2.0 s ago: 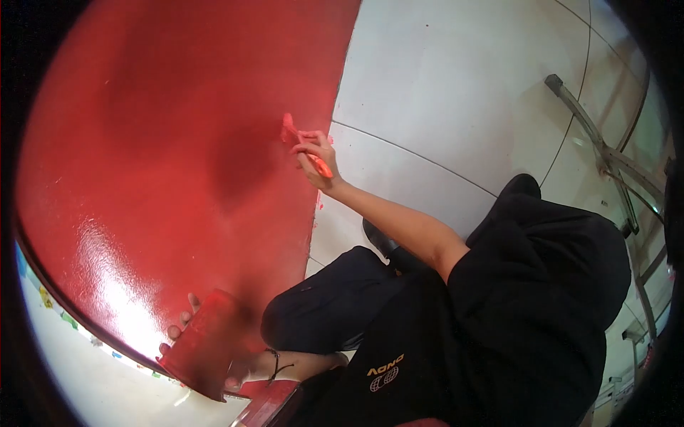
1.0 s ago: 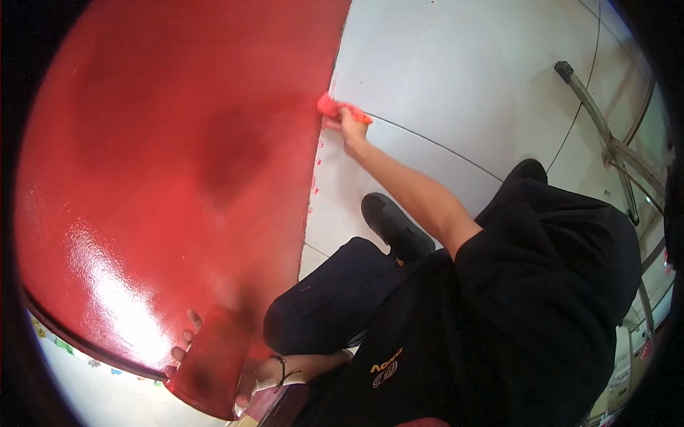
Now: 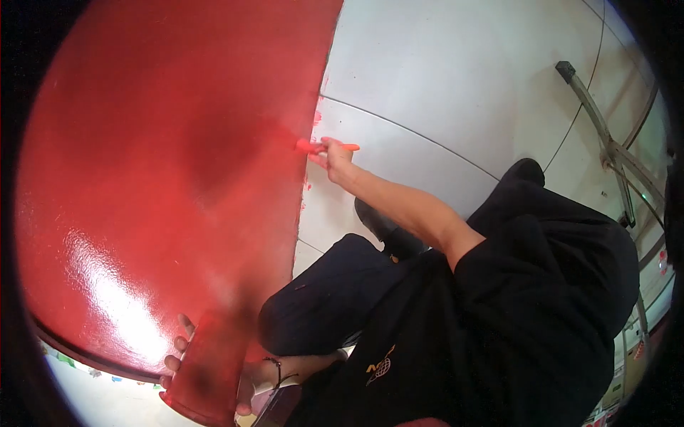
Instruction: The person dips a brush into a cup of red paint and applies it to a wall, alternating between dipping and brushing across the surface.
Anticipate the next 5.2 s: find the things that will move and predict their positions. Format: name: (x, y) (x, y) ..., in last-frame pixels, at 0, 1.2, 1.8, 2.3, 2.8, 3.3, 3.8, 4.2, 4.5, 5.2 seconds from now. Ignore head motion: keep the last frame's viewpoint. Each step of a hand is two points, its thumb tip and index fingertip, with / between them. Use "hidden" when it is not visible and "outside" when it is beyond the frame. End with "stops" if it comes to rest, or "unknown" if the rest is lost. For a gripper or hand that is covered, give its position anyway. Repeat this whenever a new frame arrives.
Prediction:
paintbrush with orange handle: (322, 147) (287, 42) (212, 41) (49, 177) (144, 87) (48, 178) hidden hidden hidden (213, 29)
red plastic paint cup: (210, 367) (225, 381) (188, 364) (215, 355) (192, 333) (178, 345) (165, 343) (185, 345) (183, 334) (177, 347)
left hand: (240, 416)/(160, 383) (277, 402)/(181, 385) (236, 375)/(155, 338) (267, 368)/(184, 335) (234, 350)/(166, 307) (223, 361)/(150, 327) (201, 365)/(137, 327) (223, 366)/(162, 326) (222, 352)/(159, 316) (220, 362)/(154, 328)
right hand: (326, 133)/(321, 131) (281, 38)/(274, 37) (212, 39)/(200, 45) (32, 182)/(38, 176) (134, 77)/(136, 74) (35, 182)/(41, 177) unknown

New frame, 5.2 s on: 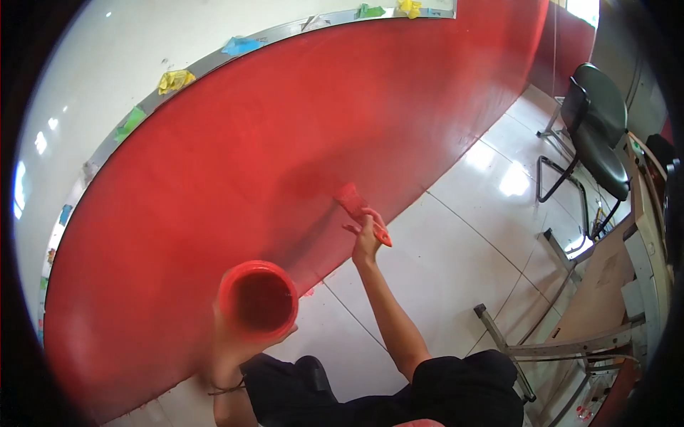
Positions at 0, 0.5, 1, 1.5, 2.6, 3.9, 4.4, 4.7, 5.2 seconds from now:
paintbrush with orange handle: (362, 213) (337, 91) (363, 252) (373, 206) (329, 311) (404, 191) (413, 165) (383, 105) (368, 87)
red plastic paint cup: (259, 301) (282, 290) (271, 298) (284, 283) (297, 289) (278, 292) (269, 298) stops
left hand: (298, 330)/(264, 276) (319, 318)/(289, 265) (303, 327)/(270, 268) (303, 303)/(275, 258) (302, 297)/(290, 259) (303, 318)/(266, 263) (300, 321)/(260, 271) stops
right hand: (365, 212)/(362, 210) (340, 77)/(330, 72) (366, 245)/(363, 244) (396, 217)/(394, 183) (312, 306)/(299, 286) (435, 207)/(419, 191) (430, 172)/(420, 161) (395, 104)/(395, 95) (373, 81)/(376, 73)

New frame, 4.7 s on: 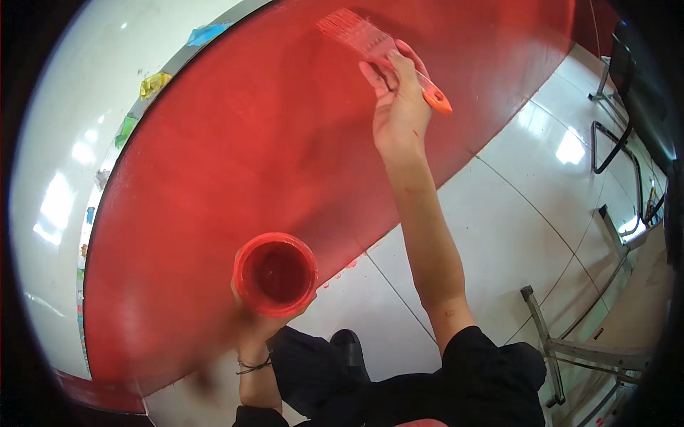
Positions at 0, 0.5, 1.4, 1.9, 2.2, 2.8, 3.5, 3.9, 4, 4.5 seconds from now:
paintbrush with orange handle: (386, 57) (359, 38) (401, 200) (368, 118) (405, 212) (392, 150) (411, 222) (400, 219) (402, 211) (379, 55)
red plastic paint cup: (276, 274) (273, 278) (275, 278) (274, 274) (272, 274) (279, 276) (278, 285) (251, 302) (250, 305) (250, 297)
left hand: (310, 298)/(270, 247) (310, 302)/(267, 250) (307, 302)/(269, 251) (307, 295)/(268, 249) (305, 300)/(270, 253) (312, 297)/(277, 243) (310, 309)/(284, 248) (291, 317)/(262, 265) (283, 312)/(252, 262) (284, 320)/(247, 277)
right hand: (397, 52)/(399, 44) (361, 30)/(367, 22) (404, 195)/(404, 186) (370, 113)/(369, 104) (406, 208)/(404, 204) (390, 152)/(386, 142) (412, 221)/(411, 218) (401, 216)/(397, 214) (401, 205)/(397, 202) (361, 35)/(355, 24)

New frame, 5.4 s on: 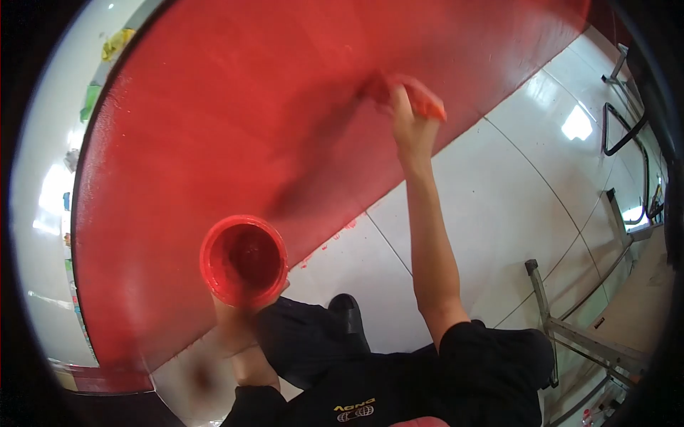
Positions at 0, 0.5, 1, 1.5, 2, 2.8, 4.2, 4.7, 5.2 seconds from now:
paintbrush with orange handle: (404, 96) (417, 109) (441, 9) (426, 154) (379, 107) (400, 184) (402, 196) (415, 192) (414, 164)
red plastic paint cup: (244, 262) (243, 259) (243, 257) (242, 256) (237, 276) (218, 272) (245, 279) (222, 283) (216, 293)
right hand: (401, 83)/(395, 81) (421, 103)/(418, 97) outside (427, 148)/(423, 144) (376, 89)/(367, 90) (400, 180)/(397, 176) (402, 194)/(399, 191) (415, 187)/(411, 182) (413, 158)/(408, 155)

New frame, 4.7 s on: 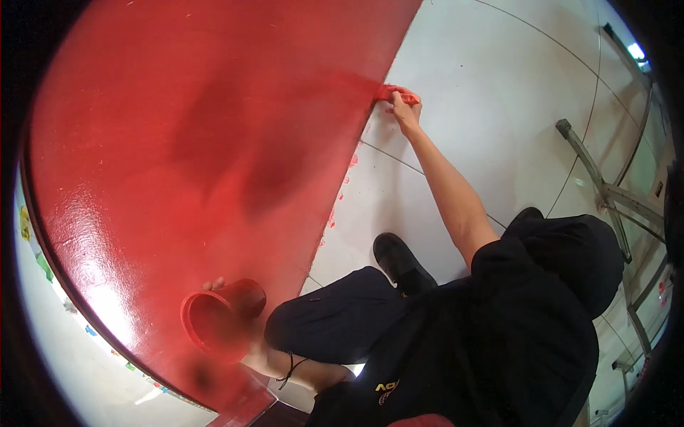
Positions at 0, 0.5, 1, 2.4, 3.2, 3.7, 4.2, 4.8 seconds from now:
paintbrush with orange handle: (397, 96) (373, 69) (393, 86) (378, 61) hidden (72, 75) hidden (63, 86)
red plastic paint cup: (223, 318) (227, 329) (223, 319) (226, 281) (236, 273) (236, 283) (237, 291) (212, 349)
left hand: (251, 312)/(198, 291) (274, 324)/(211, 296) (282, 320)/(209, 280) (278, 285)/(214, 255) (281, 291)/(205, 244) unknown
right hand: (394, 91)/(387, 88) (368, 62)/(360, 63) (391, 81)/(386, 79) (375, 55)/(370, 58) unknown

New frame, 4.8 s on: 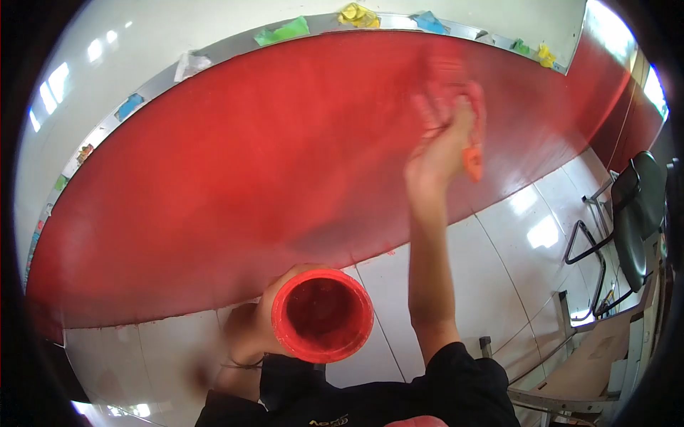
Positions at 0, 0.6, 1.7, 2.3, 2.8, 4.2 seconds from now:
paintbrush with orange handle: (457, 108) (525, 115) (555, 110) (567, 112) (557, 109) (457, 185)
red plastic paint cup: (322, 315) (314, 359) (382, 352) (390, 357) (429, 304) (485, 295)
left hand: (357, 342)/(348, 278) (304, 366)/(328, 320) (398, 350)/(390, 280) (393, 378)/(389, 325) (435, 324)/(454, 275) (483, 310)/(481, 274)
right hand: (463, 99)/(467, 83) (531, 104)/(531, 95) (559, 108)/(562, 103) (564, 103)/(565, 96) (555, 102)/(554, 90) (452, 194)/(452, 183)

